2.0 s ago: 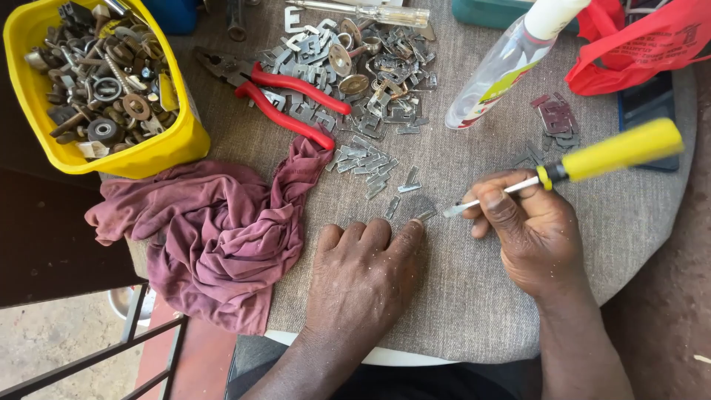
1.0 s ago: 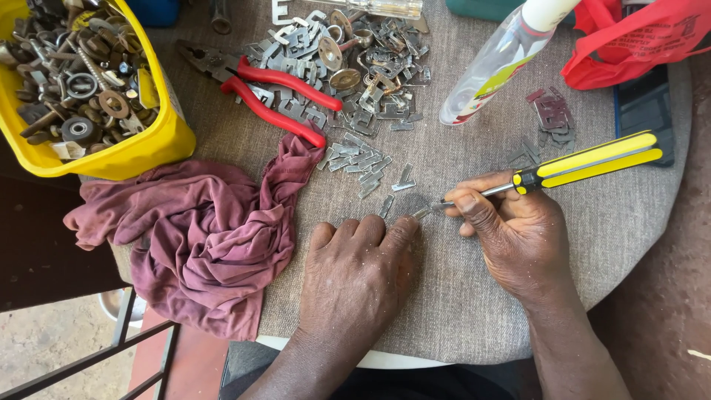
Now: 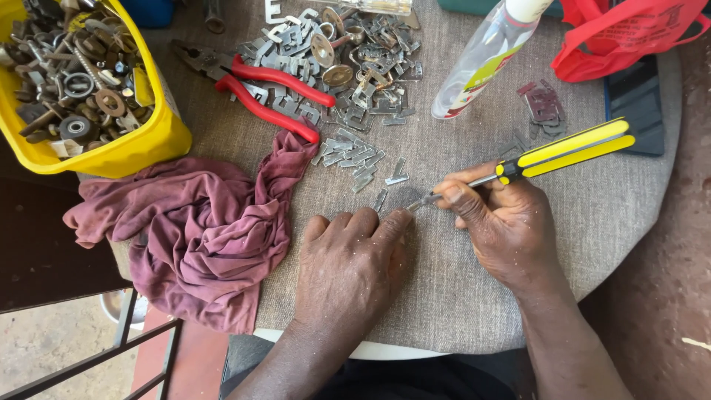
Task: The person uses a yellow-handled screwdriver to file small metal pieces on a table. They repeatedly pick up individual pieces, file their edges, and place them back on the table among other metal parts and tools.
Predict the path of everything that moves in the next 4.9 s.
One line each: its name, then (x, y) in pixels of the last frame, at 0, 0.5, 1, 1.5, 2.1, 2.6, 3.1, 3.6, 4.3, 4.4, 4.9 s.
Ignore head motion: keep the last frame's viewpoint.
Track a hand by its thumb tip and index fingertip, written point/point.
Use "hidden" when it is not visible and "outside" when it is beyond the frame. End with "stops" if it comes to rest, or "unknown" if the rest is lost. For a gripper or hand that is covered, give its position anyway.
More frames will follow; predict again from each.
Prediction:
yellow-handled screwdriver: (524, 166) (515, 169) (564, 204) (549, 224) (534, 228) (528, 261) (519, 271) (494, 299) (511, 293) (501, 292) (492, 287)
left hand: (397, 243)/(404, 220) (394, 252)/(404, 225) (397, 231)/(395, 227) (413, 206)/(398, 208) (391, 227)/(397, 220) (409, 247)/(417, 231) (412, 247)/(424, 224) (409, 245)/(415, 224) (407, 245)/(416, 225) (408, 244)/(415, 224) (411, 238)/(415, 225)
right hand: (447, 186)/(441, 187) (439, 190)/(437, 186) (474, 180)/(482, 173) (484, 177)/(492, 164) (467, 194)/(470, 183) (455, 224)/(465, 228) (449, 227)/(466, 235) (438, 243)/(452, 254) (447, 244)/(461, 248) (444, 241)/(455, 244) (439, 234)/(451, 240)

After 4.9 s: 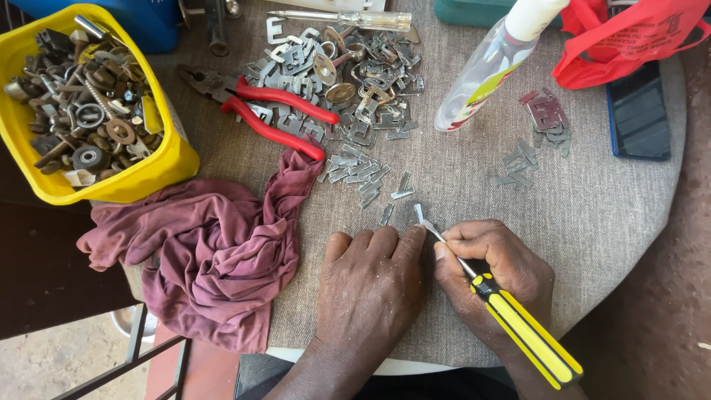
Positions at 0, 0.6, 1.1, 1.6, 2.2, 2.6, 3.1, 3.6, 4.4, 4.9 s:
yellow-handled screwdriver: (495, 298) (497, 296) (501, 300) (508, 293) (515, 284) (508, 282) (510, 283) (507, 281) (507, 275) (507, 274)
left hand: (413, 250)/(416, 237) (409, 232)/(409, 238) (417, 224)/(410, 220) (414, 228)/(408, 237) (412, 224)/(410, 231) (416, 227)/(412, 228) (417, 233)/(409, 250) (425, 261)/(419, 244) (415, 258)/(413, 238) (415, 255)/(415, 237)

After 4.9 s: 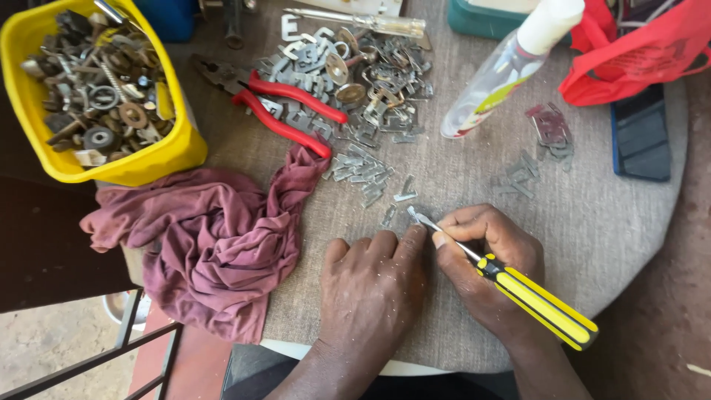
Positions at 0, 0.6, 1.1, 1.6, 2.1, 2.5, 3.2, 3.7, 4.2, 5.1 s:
left hand: (414, 253)/(415, 235) (413, 255)/(415, 250) (411, 253)/(413, 249) (415, 257)/(415, 247) (411, 256)/(411, 250) stops

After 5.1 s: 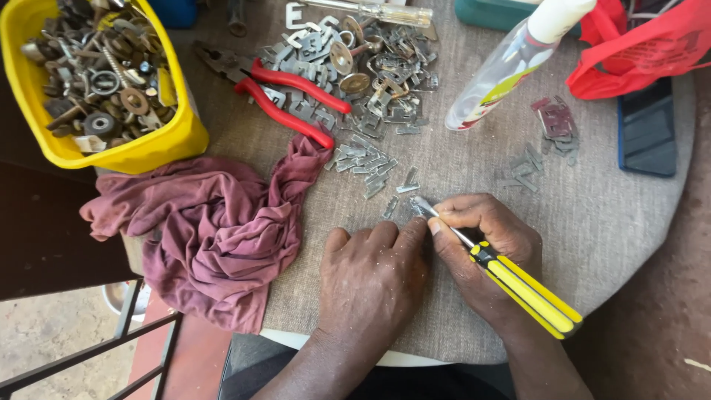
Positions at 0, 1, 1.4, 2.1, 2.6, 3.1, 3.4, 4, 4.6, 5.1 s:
yellow-handled screwdriver: (495, 264) (501, 263) (507, 270) (531, 272) (547, 278) (547, 275) (541, 275) (514, 267) (509, 288) (508, 286)
small flat metal piece: (417, 208) (418, 208) (415, 207) (417, 210) (420, 227) (443, 216) (441, 219) (433, 218) (433, 214) (428, 208)
left hand: (411, 247)/(414, 242) (415, 247)/(416, 241) (414, 244)/(416, 230) (416, 250)/(422, 231) (404, 220)/(416, 209) (436, 215)/(421, 221) (411, 227)/(405, 248) (416, 258)/(428, 236) (420, 256)/(420, 238) (416, 247)/(420, 226)
right hand: (435, 221)/(442, 223) (437, 228)/(442, 229) (440, 231)/(450, 236) (461, 221)/(472, 225) (475, 224)/(486, 227) (479, 225)/(491, 227) (469, 233)/(482, 237) (450, 230)/(458, 231) (450, 240)/(461, 241) (447, 239)/(458, 240)

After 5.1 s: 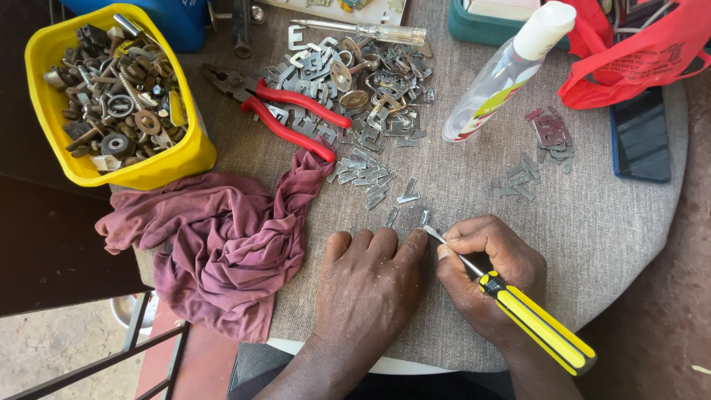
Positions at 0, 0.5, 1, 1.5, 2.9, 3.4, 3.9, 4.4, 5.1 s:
yellow-handled screwdriver: (503, 293) (502, 288) (497, 288) (495, 285) (502, 275) (493, 277) (494, 279) stops
left hand: (414, 256)/(417, 236) (413, 254)/(415, 241) (412, 249)/(414, 245) (412, 248)/(414, 242) (415, 250)/(421, 245) (416, 247)/(415, 249) (410, 247)/(418, 238) (410, 251)/(415, 248) (417, 254)/(414, 260)
right hand: (444, 248)/(453, 249) (443, 245)/(450, 245) (440, 244)/(447, 245) (439, 241)/(445, 242) (442, 234)/(450, 232) (438, 235)/(443, 235) (436, 237)/(441, 236) (437, 236)/(444, 236) (439, 237)/(445, 240)

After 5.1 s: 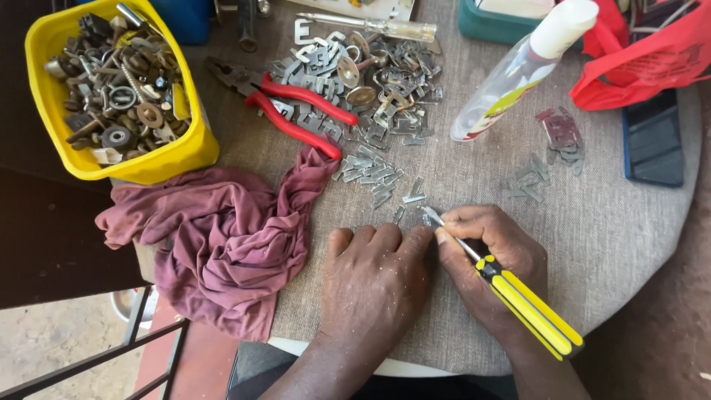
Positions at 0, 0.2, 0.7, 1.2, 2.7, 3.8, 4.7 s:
left hand: (417, 249)/(415, 255) (412, 249)/(416, 246) (414, 245)/(417, 241) (411, 246)/(418, 237) (418, 247)/(418, 241) (415, 245)/(416, 243) (420, 247)/(415, 248)

